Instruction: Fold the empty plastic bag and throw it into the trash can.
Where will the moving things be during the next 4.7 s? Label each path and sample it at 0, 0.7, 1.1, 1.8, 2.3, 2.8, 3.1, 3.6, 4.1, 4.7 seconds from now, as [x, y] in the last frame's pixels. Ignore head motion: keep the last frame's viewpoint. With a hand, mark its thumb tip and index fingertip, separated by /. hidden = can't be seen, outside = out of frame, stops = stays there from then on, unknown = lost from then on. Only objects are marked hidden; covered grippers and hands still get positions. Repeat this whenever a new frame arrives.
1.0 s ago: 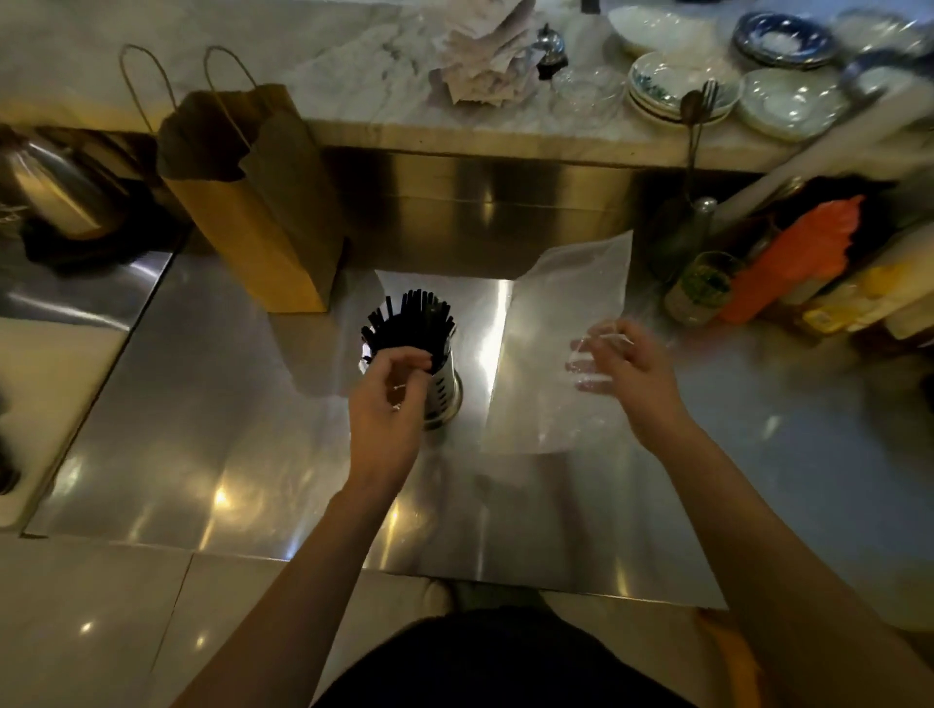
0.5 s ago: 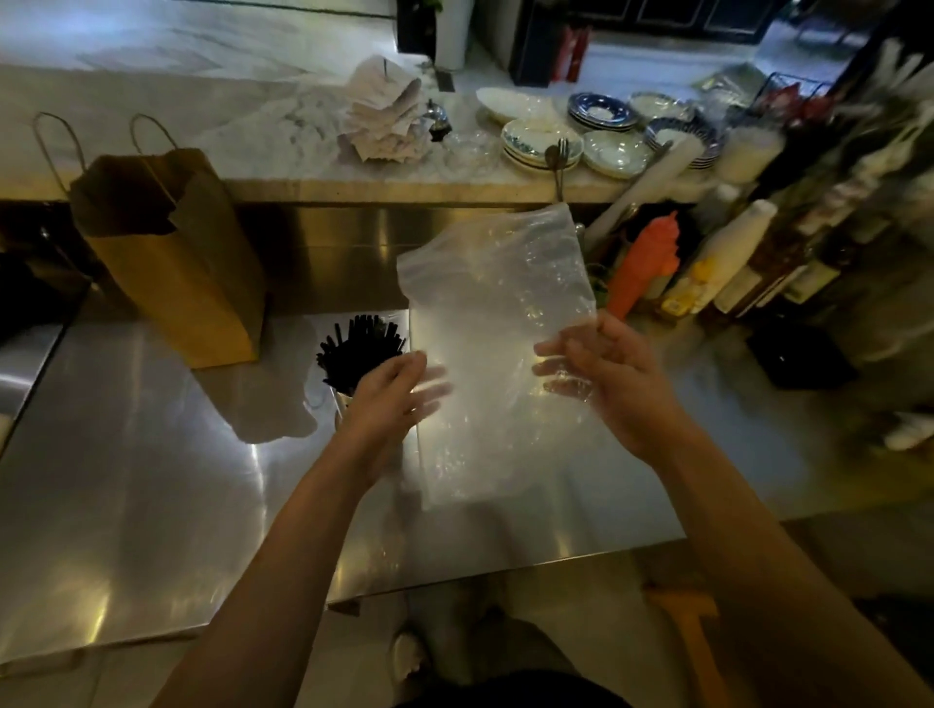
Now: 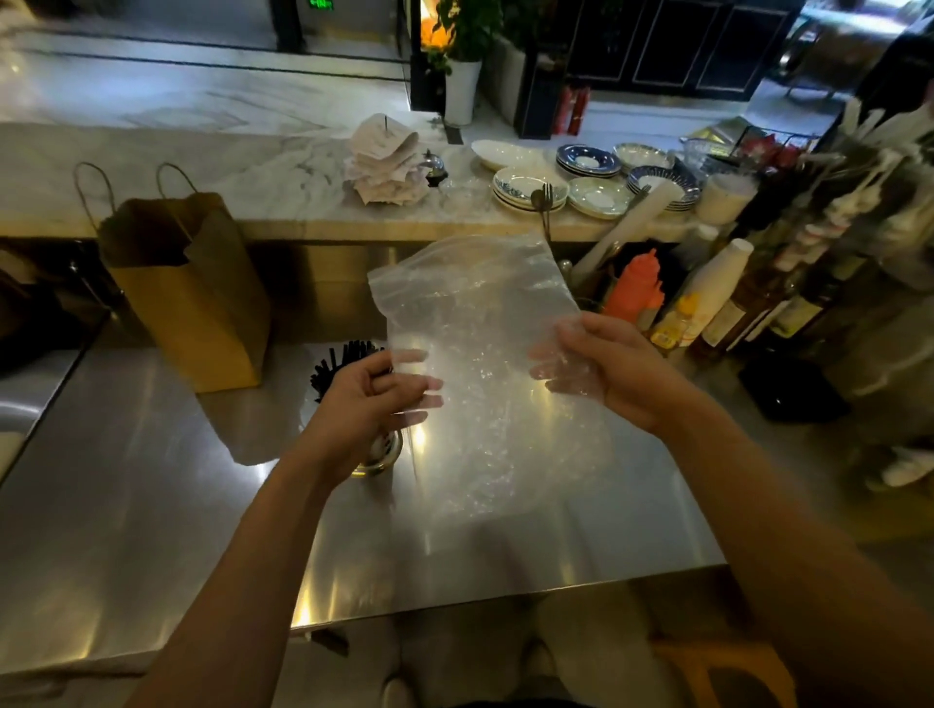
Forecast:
clear plastic bag: [489, 375] [526, 328] [550, 364] [556, 339] [522, 286] [523, 284] [527, 281] [539, 296] [495, 247] [298, 318]
left hand: [421, 378]/[429, 357] [448, 349]/[457, 322] [417, 322]/[448, 318] [538, 313]/[528, 305] [487, 280]/[483, 282] [484, 278]/[486, 276] [478, 273]/[493, 259] [463, 239]/[487, 232] [472, 234]/[457, 193] [250, 286]/[214, 269]
right hand: [565, 325]/[545, 327] [585, 316]/[567, 302] [619, 304]/[625, 305] [563, 258]/[566, 256] [570, 254]/[547, 254] [550, 285]/[540, 263] [566, 274]/[541, 239] [591, 268]/[600, 263] [534, 182]/[520, 183] [318, 242]/[324, 247]

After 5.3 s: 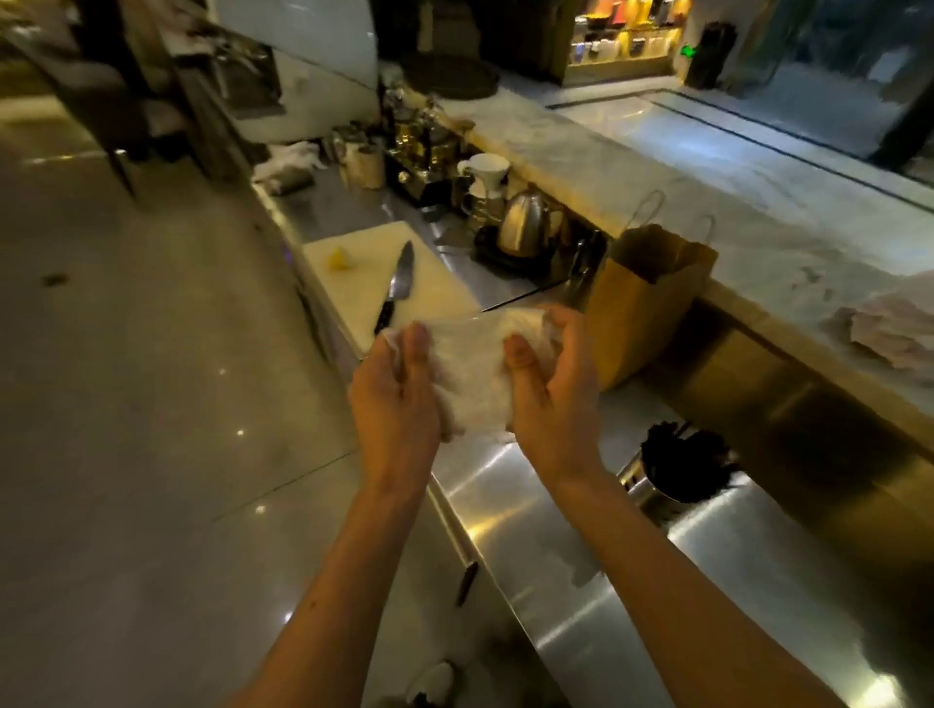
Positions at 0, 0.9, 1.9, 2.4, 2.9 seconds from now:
clear plastic bag: [471, 371] outside outside outside outside
left hand: [412, 325]/[435, 354] outside outside outside outside
right hand: [514, 332]/[530, 310] outside outside outside outside

